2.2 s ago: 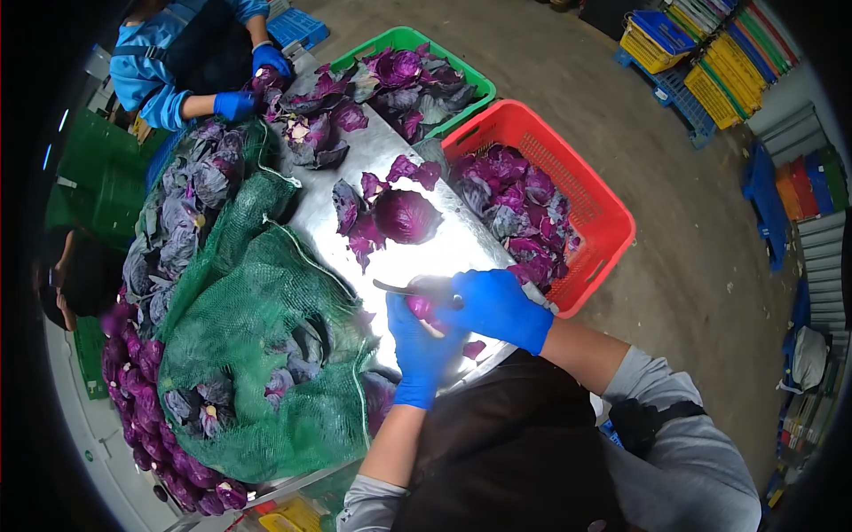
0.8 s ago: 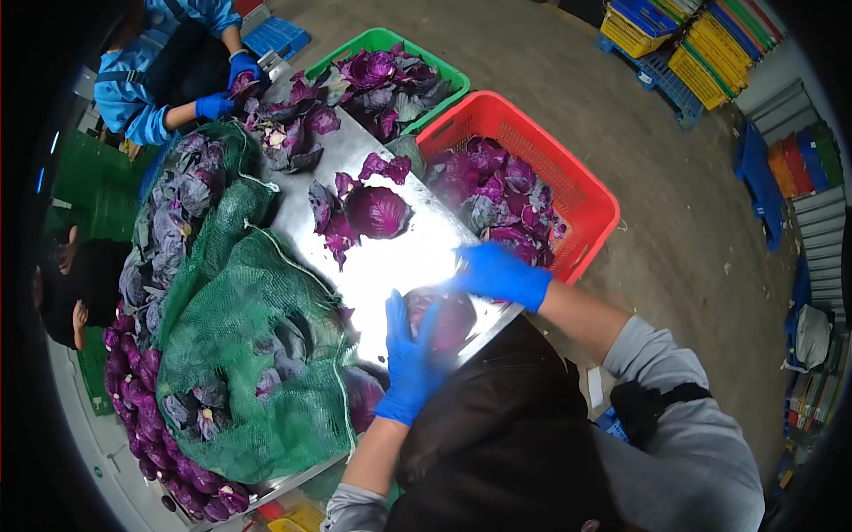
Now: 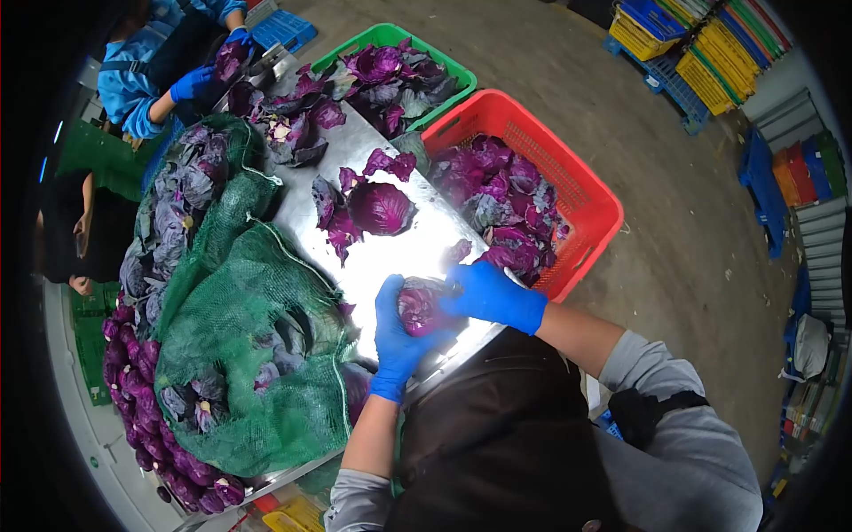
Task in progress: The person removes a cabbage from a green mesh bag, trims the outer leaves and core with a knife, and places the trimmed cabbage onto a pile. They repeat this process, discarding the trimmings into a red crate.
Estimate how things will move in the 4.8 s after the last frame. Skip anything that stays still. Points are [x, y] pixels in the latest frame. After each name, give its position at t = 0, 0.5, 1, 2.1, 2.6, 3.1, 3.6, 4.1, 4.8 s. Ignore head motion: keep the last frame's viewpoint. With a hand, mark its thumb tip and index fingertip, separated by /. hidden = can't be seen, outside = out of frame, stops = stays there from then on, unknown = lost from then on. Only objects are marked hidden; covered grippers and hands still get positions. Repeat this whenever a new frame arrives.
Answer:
curved knife: [442, 286] [425, 273] [451, 279] [440, 258] [405, 277] [415, 266] [393, 271] [407, 241] [427, 253]
purple cabbage: [426, 307] [433, 302] [451, 292] [405, 293] [402, 294] [406, 296] [400, 287] [412, 291] [404, 313]
left hand: [453, 334]/[401, 280] [461, 323]/[394, 274] [481, 303]/[423, 269] [437, 315]/[369, 282] [437, 306]/[373, 279] [422, 323]/[364, 267] [432, 294]/[385, 262] [439, 315]/[374, 272] [424, 347]/[365, 289]
right hand: [445, 300]/[447, 280] [449, 295]/[439, 265] [475, 299]/[479, 260] [447, 254]/[464, 233] [432, 297]/[430, 267] [424, 288]/[413, 260] [414, 281]/[410, 243] [415, 255]/[420, 244] [420, 266]/[415, 258]

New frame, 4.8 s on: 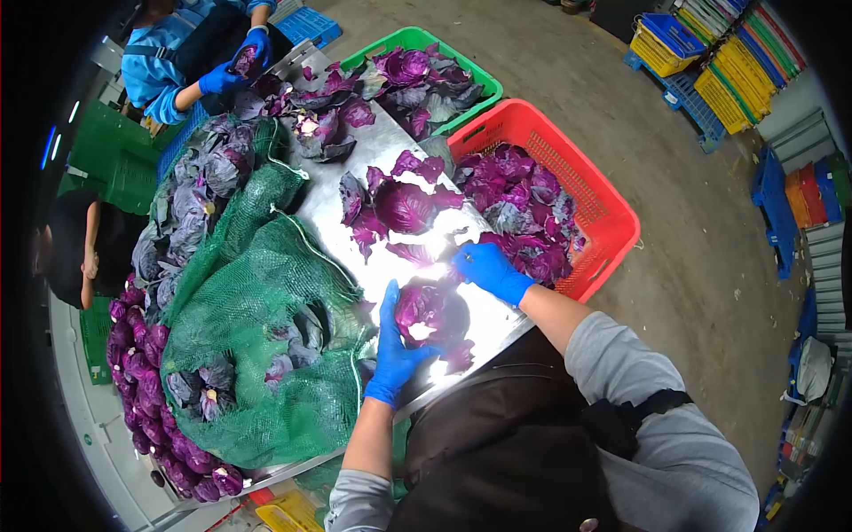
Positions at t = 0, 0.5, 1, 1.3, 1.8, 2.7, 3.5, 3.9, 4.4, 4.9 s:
curved knife: [453, 255] [451, 279] [439, 267] [490, 261] [453, 258] [434, 268] [477, 224] [445, 235] [466, 239] [460, 266]
purple cabbage: [429, 313] [416, 304] [415, 291] [413, 295] [440, 290] [439, 280] [445, 286] [440, 289] [437, 290] [430, 285]
left hand: [446, 347]/[391, 287] [431, 339]/[389, 276] [431, 316]/[390, 270] [426, 319]/[385, 276] [465, 317]/[404, 271] [471, 286]/[406, 250] [473, 310]/[411, 263] [465, 320]/[410, 268] [456, 323]/[404, 268] [448, 314]/[404, 262]
right hand: [446, 267]/[440, 259] [442, 307]/[441, 289] [431, 293]/[438, 272] [491, 288]/[492, 277] [452, 285]/[460, 269] [463, 284]/[466, 239] [460, 238]/[477, 244] [447, 257]/[451, 242] [465, 252]/[451, 232] [484, 288]/[476, 277]

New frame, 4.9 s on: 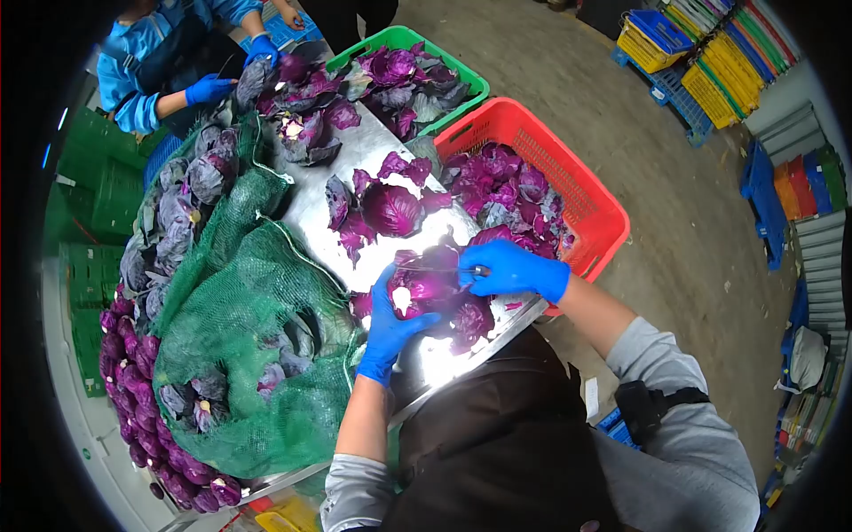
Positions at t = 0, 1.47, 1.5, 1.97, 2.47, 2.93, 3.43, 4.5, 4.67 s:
curved knife: [450, 270] [459, 255] [452, 268] [507, 211] [417, 234] [429, 216] [417, 299] [189, 370] [221, 371]
purple cabbage: [421, 290] [423, 290] [423, 287] [404, 294] [407, 309] [393, 279] [325, 369] [230, 472] [174, 444]
bunch of purple leaf trimmings: [471, 303] [471, 303] [471, 303] [479, 276] [478, 297] [478, 297] [435, 268] hidden hidden
left hand: [440, 319]/[393, 267] [446, 326]/[391, 272] [446, 322]/[389, 270] [371, 309]/[382, 282] [355, 311]/[394, 278] [348, 344]/[386, 287] [343, 365]/[331, 328] [210, 468]/[225, 437] [171, 457]/[163, 437]
right hand: [475, 292]/[467, 281] [447, 287]/[448, 241] [443, 297]/[436, 251] [503, 263]/[497, 252] [428, 277]/[413, 255] [428, 258]/[405, 233] [420, 309]/[421, 318] [199, 393]/[204, 390] [230, 392]/[235, 392]

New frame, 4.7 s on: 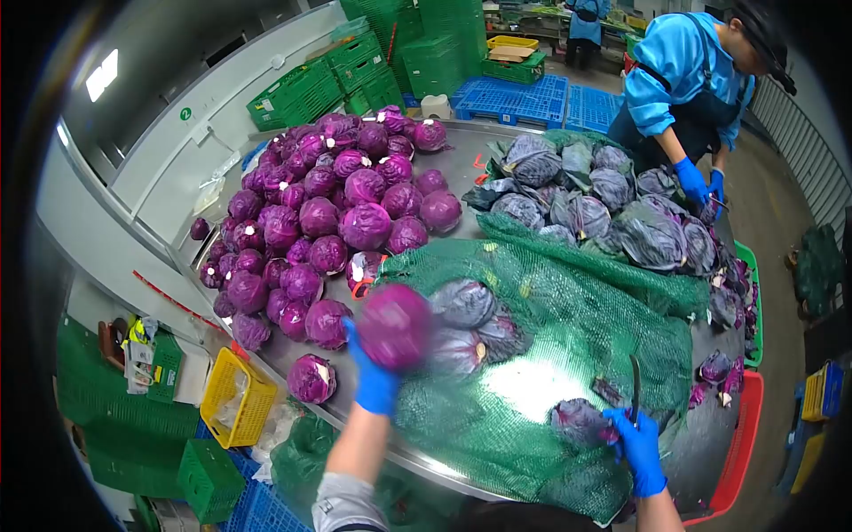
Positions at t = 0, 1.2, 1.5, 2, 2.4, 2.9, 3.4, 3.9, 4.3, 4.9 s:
curved knife: [635, 396] [730, 442] [679, 481] [703, 459] [697, 458] [697, 456] [696, 454] [715, 456] [706, 475] [688, 460]
grey-leafed purple cabbage: [579, 423] [579, 423] [579, 423] [598, 417] [613, 412] [634, 404] [620, 443] [701, 456] [701, 452] [701, 449]
green mesh bag: [532, 359] [532, 359] [542, 374] [597, 375] [588, 381] stops
left hand: [361, 323]/[389, 302] [489, 336]/[501, 331] [576, 383]/[584, 366] [702, 363]/[700, 346] [663, 384]/[667, 348] [629, 419]/[629, 370] [609, 442]/[618, 412] [705, 473]/[708, 436] [703, 464]/[697, 427] [705, 458]/[698, 422]
right hand: [617, 415]/[610, 417] [720, 439]/[715, 437] [690, 461]/[686, 461] [691, 463]/[687, 464] [686, 466]/[682, 465] [686, 466]/[681, 466] [683, 463]/[678, 463] [705, 471]/[703, 461] [703, 482]/[704, 482] [683, 468]/[683, 462]

